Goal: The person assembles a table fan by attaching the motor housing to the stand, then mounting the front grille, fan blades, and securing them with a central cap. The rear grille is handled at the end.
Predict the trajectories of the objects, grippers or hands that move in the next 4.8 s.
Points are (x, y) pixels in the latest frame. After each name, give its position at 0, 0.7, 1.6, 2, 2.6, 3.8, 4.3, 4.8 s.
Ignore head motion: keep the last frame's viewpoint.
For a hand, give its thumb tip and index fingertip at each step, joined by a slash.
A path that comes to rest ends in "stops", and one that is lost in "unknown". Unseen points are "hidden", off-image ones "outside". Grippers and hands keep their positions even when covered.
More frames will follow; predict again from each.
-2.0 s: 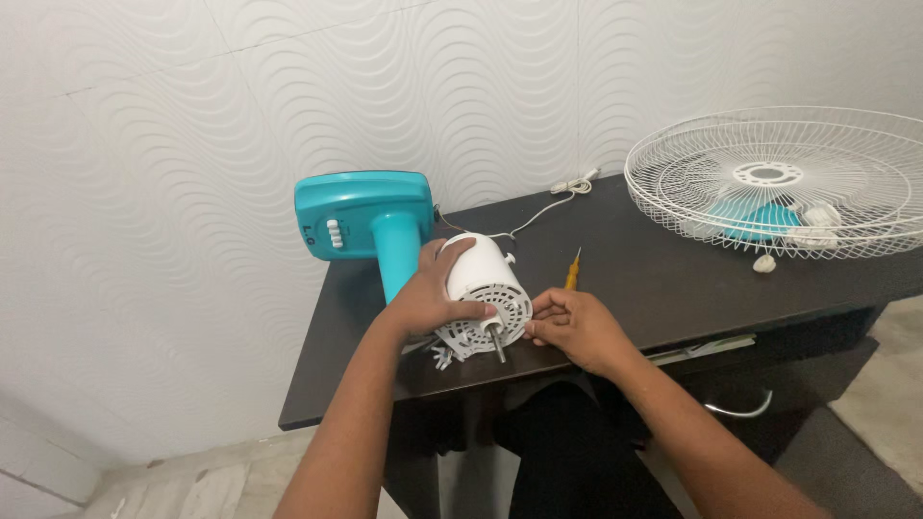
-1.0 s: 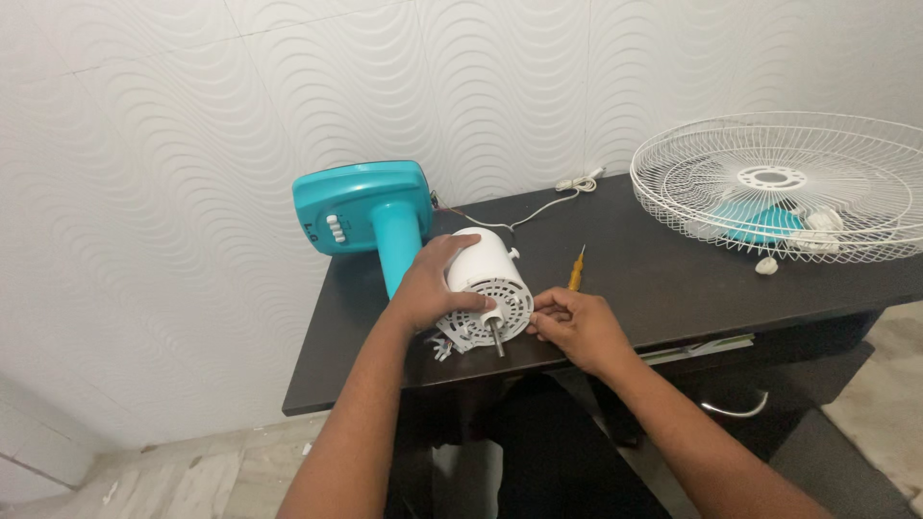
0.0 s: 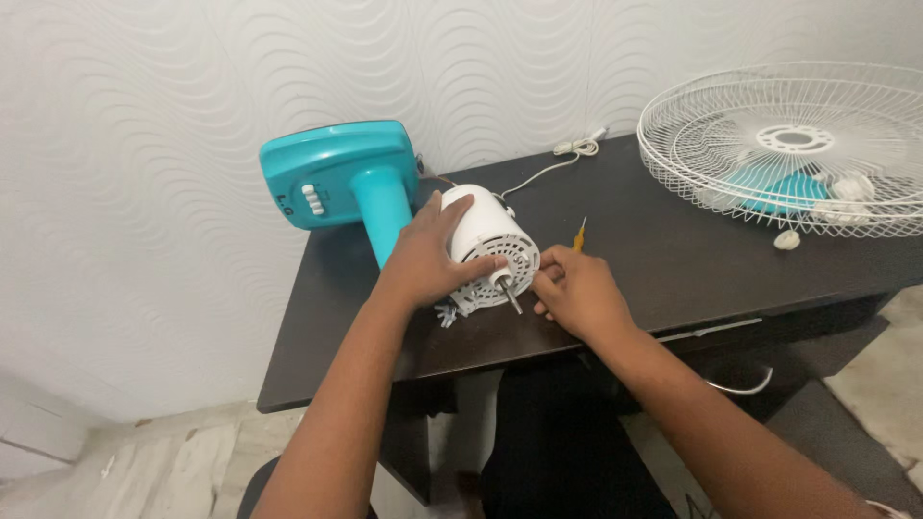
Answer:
teal fan stand with base: (363, 187) (363, 187) (363, 187) (363, 187) (363, 187) (363, 187) (383, 216) (377, 234)
white fan motor housing: (487, 244) (456, 207) (443, 187) (438, 209) (500, 230) (490, 256) (489, 261) (495, 262)
left hand: (502, 268)/(466, 197) (402, 407)/(387, 412) (339, 440)/(317, 464) (326, 469)/(335, 466) (255, 485)/(308, 443) (431, 338)/(404, 300) (430, 329)/(423, 302) (396, 280)/(390, 298)
right hand: (530, 277)/(533, 272) (517, 272)/(526, 258) (490, 266)/(502, 249) (496, 269)/(503, 254) (548, 274)/(560, 264) (521, 290)/(542, 278) (499, 310)/(519, 232) (508, 283)/(535, 241)

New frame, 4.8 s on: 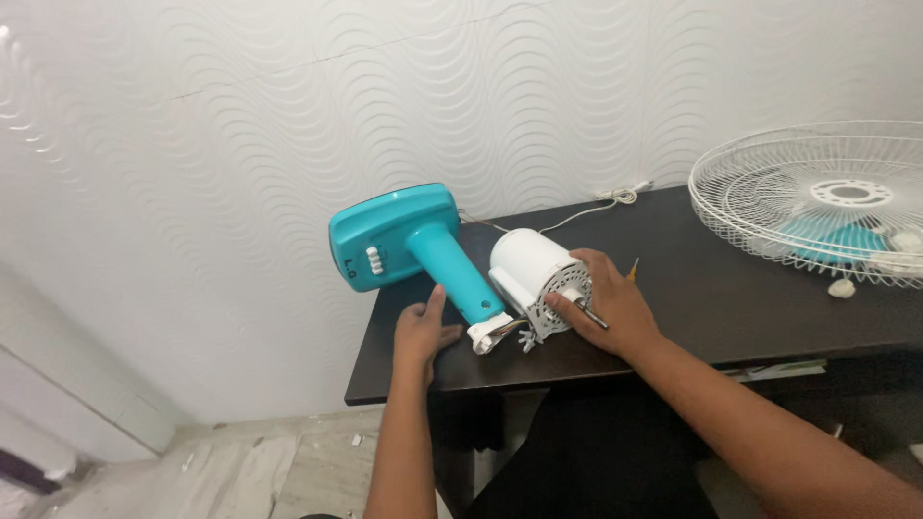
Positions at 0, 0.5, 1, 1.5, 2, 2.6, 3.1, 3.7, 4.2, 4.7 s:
teal fan stand with base: (421, 248) (402, 252) (366, 296) (355, 279) (353, 272) (357, 290) stops
white fan motor housing: (537, 277) (540, 272) (547, 260) (546, 260) (546, 258) stops
left hand: (438, 292)/(432, 309) (441, 270)/(446, 276) (407, 275)/(422, 277) (413, 271)/(411, 279) (429, 270)/(399, 266) (443, 273)/(420, 262) (446, 275)/(420, 264) (450, 277)/(431, 268) (445, 276)/(427, 266) (448, 278)/(422, 271)
right hand: (550, 298)/(577, 255) (557, 284)/(576, 244) (556, 266)/(590, 241) (554, 268)/(590, 241) (553, 267)/(589, 239) (551, 259)/(584, 235) stops

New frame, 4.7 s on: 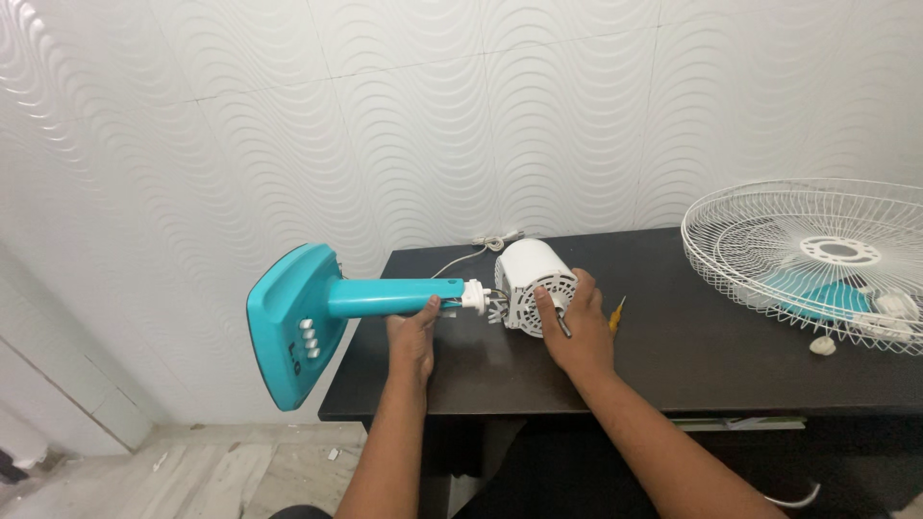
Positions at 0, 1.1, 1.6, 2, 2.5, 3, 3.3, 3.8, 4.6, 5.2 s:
teal fan stand with base: (335, 303) (353, 294) (354, 295) (349, 300) (351, 299) (350, 301) (349, 302) (365, 293) (394, 300) (390, 294)
white fan motor housing: (535, 285) (535, 285) (533, 285) (523, 284) (528, 283) (527, 287) (528, 290) (561, 311) (598, 316) (593, 309)
left hand: (437, 299)/(414, 289) (457, 297)/(437, 291) (458, 296)/(437, 298) (461, 300)/(449, 299) (458, 299)/(437, 300) (460, 299)/(444, 300) (459, 300)/(444, 299) (478, 307)/(469, 321) (528, 296)/(501, 265) (577, 291)/(572, 246)
right hand: (539, 292)/(577, 271) (538, 290)/(578, 270) (523, 310)/(580, 271) (517, 329)/(568, 270) (519, 328)/(572, 271) (520, 330)/(573, 274) (527, 321)/(582, 265) (545, 329)/(595, 265) (581, 271)/(617, 269) (589, 265)/(614, 236)

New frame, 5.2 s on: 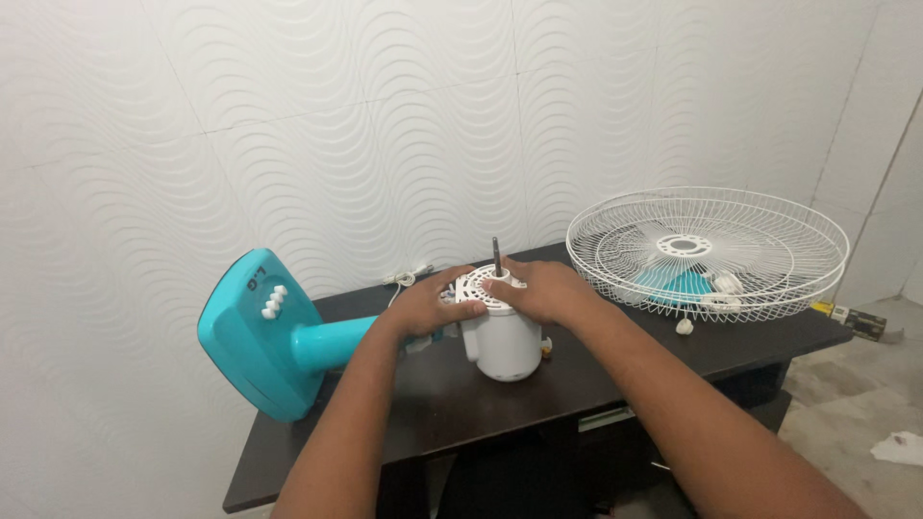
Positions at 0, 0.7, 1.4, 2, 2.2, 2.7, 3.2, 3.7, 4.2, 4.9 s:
yellow screwdriver: (547, 346) (547, 346) (563, 333) (577, 322) (585, 327) (607, 324) (605, 320) (608, 321) (586, 330) (588, 333)
left hand: (483, 312)/(472, 273) (483, 327)/(469, 287) (488, 319)/(466, 280) (485, 318)/(460, 286) (486, 319)/(455, 284) (481, 319)/(462, 274) (482, 317)/(466, 273) (484, 323)/(466, 276) (484, 320)/(467, 279) (482, 325)/(462, 284)
right hand: (488, 286)/(506, 257) (558, 330)/(548, 339) (548, 354)/(555, 340) (563, 334)/(584, 334) (563, 336)/(585, 340) (558, 322)/(573, 341) (550, 335)/(565, 337) (554, 338)/(567, 337) (582, 322)/(581, 314) (672, 299)/(664, 291)

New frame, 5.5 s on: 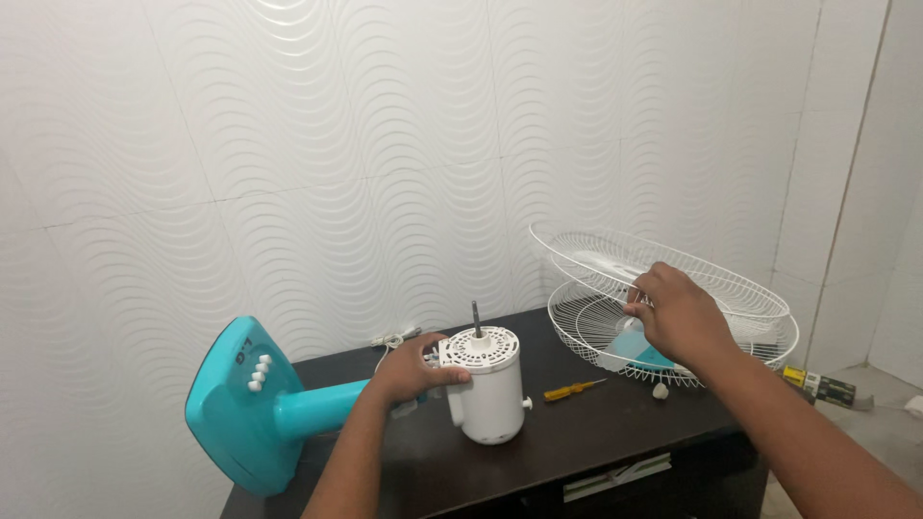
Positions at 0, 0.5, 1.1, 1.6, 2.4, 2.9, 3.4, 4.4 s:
white wire rear grille with open hub: (649, 278) (474, 300) (478, 339) (479, 345) (485, 338) (484, 342) (492, 346) (492, 345)
left hand: (469, 383)/(447, 344) (473, 382)/(451, 339) (470, 382)/(448, 336) (468, 387)/(438, 342) (474, 382)/(434, 340) (454, 390)/(418, 339) (423, 395)/(396, 377) (410, 406)/(395, 377)
right hand: (627, 308)/(637, 303) (549, 378)/(547, 354) (548, 434)/(544, 409) (524, 450)/(512, 427) (501, 445)/(483, 417) (522, 438)/(515, 412) (523, 451)/(507, 426) (508, 450)/(500, 434)

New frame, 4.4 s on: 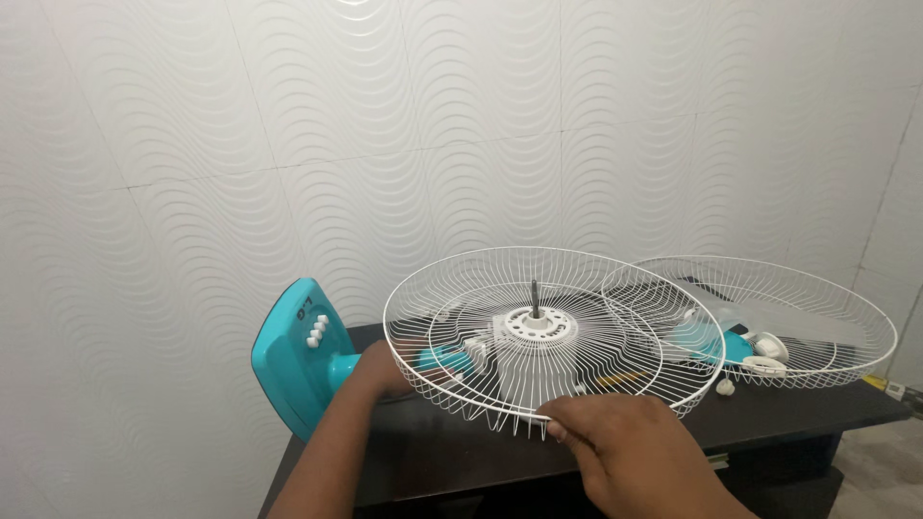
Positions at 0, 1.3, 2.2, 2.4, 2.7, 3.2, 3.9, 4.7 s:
white plastic ring nut: (764, 366) (764, 366) (729, 296) (724, 288) (719, 278) (530, 261) (526, 296) (525, 316)
left hand: (448, 378)/(435, 349) (376, 289)/(402, 326) (400, 339)/(385, 339) (402, 339)/(387, 341) (403, 337)/(388, 341) (394, 340)/(386, 338) (393, 342)/(384, 343) (372, 303)/(374, 325)
right hand: (551, 430)/(543, 414) (576, 407)/(575, 388) (735, 362)/(765, 346) (741, 359)/(760, 340) (714, 294)/(742, 288) (513, 284)/(518, 250) (518, 318)/(520, 274) (531, 335)/(514, 305)

